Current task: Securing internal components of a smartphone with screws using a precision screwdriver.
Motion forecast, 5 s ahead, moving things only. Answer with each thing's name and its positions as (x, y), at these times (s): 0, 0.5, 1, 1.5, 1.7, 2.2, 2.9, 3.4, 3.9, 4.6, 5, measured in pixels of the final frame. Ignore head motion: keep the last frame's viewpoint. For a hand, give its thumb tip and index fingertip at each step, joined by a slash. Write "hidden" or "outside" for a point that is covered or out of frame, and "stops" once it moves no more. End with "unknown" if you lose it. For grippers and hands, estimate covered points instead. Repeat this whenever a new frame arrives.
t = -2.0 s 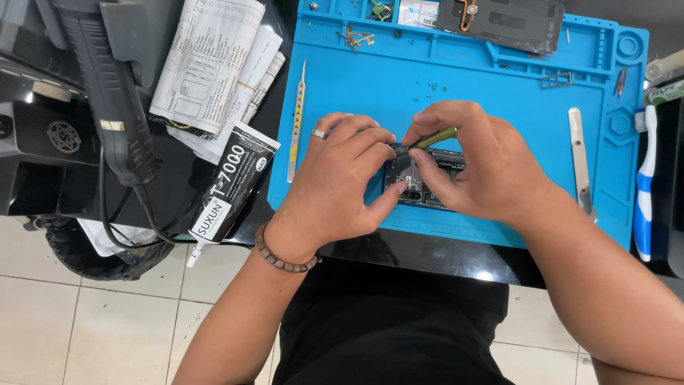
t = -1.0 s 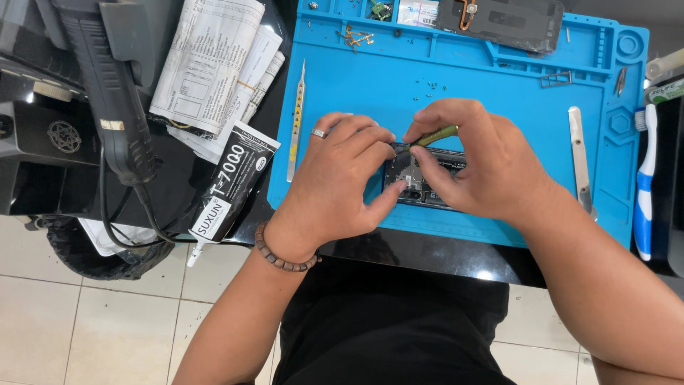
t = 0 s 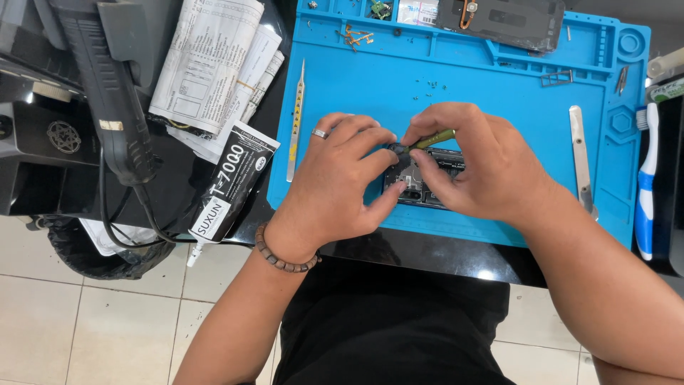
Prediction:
green precision screwdriver: (431, 139) (430, 140) (430, 141) (435, 137) (442, 127) (448, 104) stops
left hand: (405, 183)/(397, 163) (406, 183)/(393, 163) (404, 181)/(392, 162) (399, 178)/(391, 157) (399, 175)/(390, 152) (399, 173)/(391, 147) stops
right hand: (415, 154)/(421, 124) (415, 156)/(419, 127) (417, 156)/(417, 128) (422, 151)/(425, 123) (423, 141)/(439, 106) (429, 104)/(457, 79) (426, 108)/(449, 81) stops

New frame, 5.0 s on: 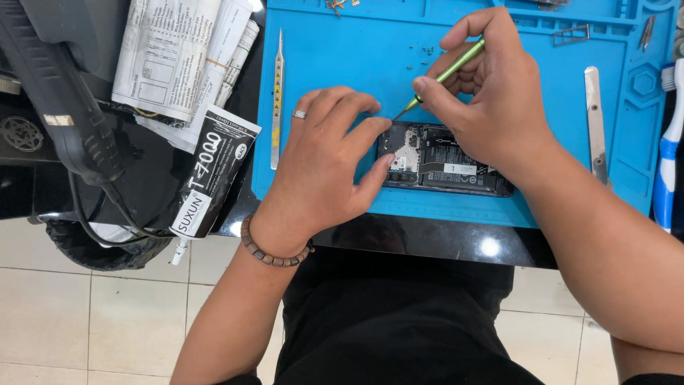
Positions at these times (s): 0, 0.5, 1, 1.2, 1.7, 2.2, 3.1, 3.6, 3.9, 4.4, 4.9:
green precision screwdriver: (442, 77) (427, 102) (409, 111) (403, 112) (412, 107) (407, 115) (406, 115) (403, 111) (480, 56) (549, 29) (544, 30)
left hand: (392, 156)/(386, 127) (394, 154)/(381, 130) (393, 155)/(378, 133) (391, 157)/(380, 129) (394, 156)/(378, 132) (397, 155)/(387, 132) (397, 157)/(388, 129) (401, 157)/(390, 116) (394, 149)/(387, 105) (404, 71)/(402, 72) (409, 57)/(399, 66)
right hand: (418, 82)/(447, 48) (397, 113)/(426, 91) (393, 105)/(401, 99) (391, 116)/(395, 80) (408, 119)/(404, 93) (372, 129)/(401, 87) (375, 114)/(402, 93) (399, 121)/(403, 101) (441, 79)/(478, 25) (510, 29)/outside (507, 27)/outside

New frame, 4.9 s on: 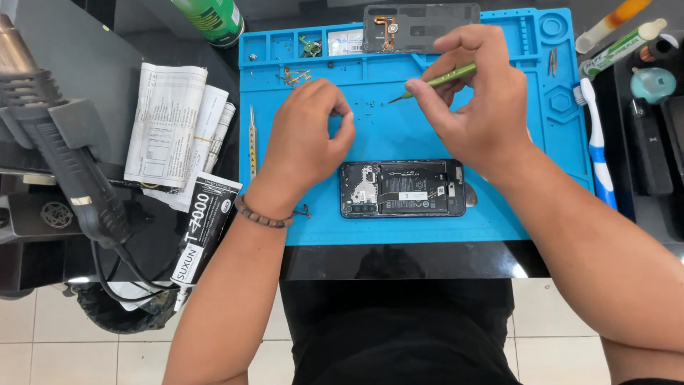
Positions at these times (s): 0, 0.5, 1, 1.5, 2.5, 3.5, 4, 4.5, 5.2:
green precision screwdriver: (436, 81) (439, 77) (438, 82) (425, 98) (386, 140) (379, 145) (384, 145) (379, 148) (376, 145)
left hand: (348, 113)/(341, 121) (359, 106)/(343, 77) (358, 103)/(350, 82) (357, 104)/(350, 84) (348, 118)/(337, 109) (350, 114)/(337, 112) (360, 124)/(354, 118) (358, 115)/(356, 122) (351, 104)/(346, 113)
right hand: (411, 83)/(443, 50) (415, 85)/(451, 48) (414, 91)/(451, 55) (406, 108)/(445, 96) (373, 153)/(377, 109) (361, 159)/(374, 138) (366, 160)/(381, 137) (357, 166)/(373, 136) (373, 162)/(367, 137)

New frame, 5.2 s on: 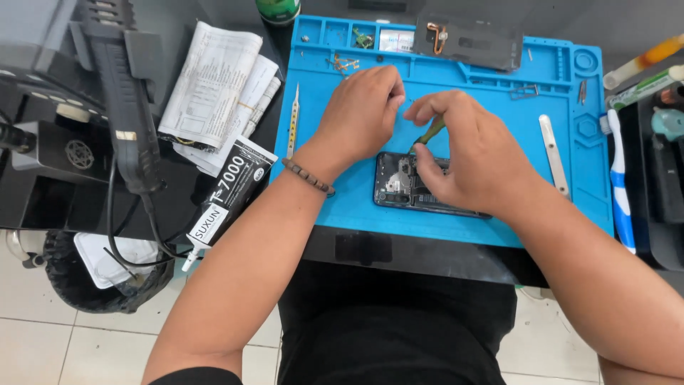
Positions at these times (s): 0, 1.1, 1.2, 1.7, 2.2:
left hand: (399, 96)/(393, 104) (393, 105)/(408, 101) (392, 105)/(407, 105) stops
right hand: (421, 149)/(425, 121) (406, 154)/(432, 122) (421, 151)/(427, 126) (409, 150)/(433, 130) (418, 148)/(427, 134)

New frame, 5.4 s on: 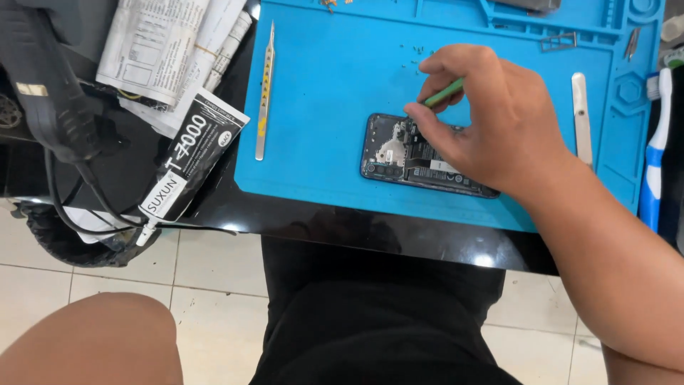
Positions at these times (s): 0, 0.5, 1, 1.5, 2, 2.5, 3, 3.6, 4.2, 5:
green precision screwdriver: (441, 94) (440, 96) (465, 78) (493, 52) (506, 39) (544, 18) (542, 27) (540, 34) (586, 23) (557, 28)
right hand: (413, 112)/(429, 68) (412, 112)/(428, 71) (434, 90)/(465, 43) (464, 49)/(509, 7) (471, 35)/outside (516, 12)/outside (510, 25)/outside (514, 25)/(578, 34) (555, 10)/(561, 16) (522, 29)/outside

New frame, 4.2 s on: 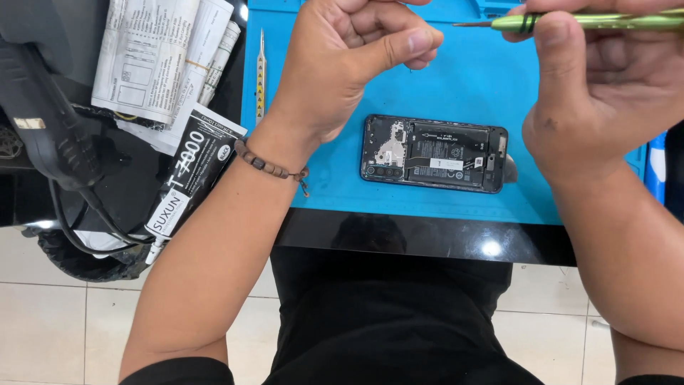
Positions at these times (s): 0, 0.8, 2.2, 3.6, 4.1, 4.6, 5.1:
green precision screwdriver: (582, 21) (552, 26) (463, 93) (446, 79) (443, 83) stops
right hand: (549, 10)/(556, 14) (517, 27)/outside (435, 99)/(464, 58) (422, 92)/(436, 44) (420, 93)/(430, 47) stops

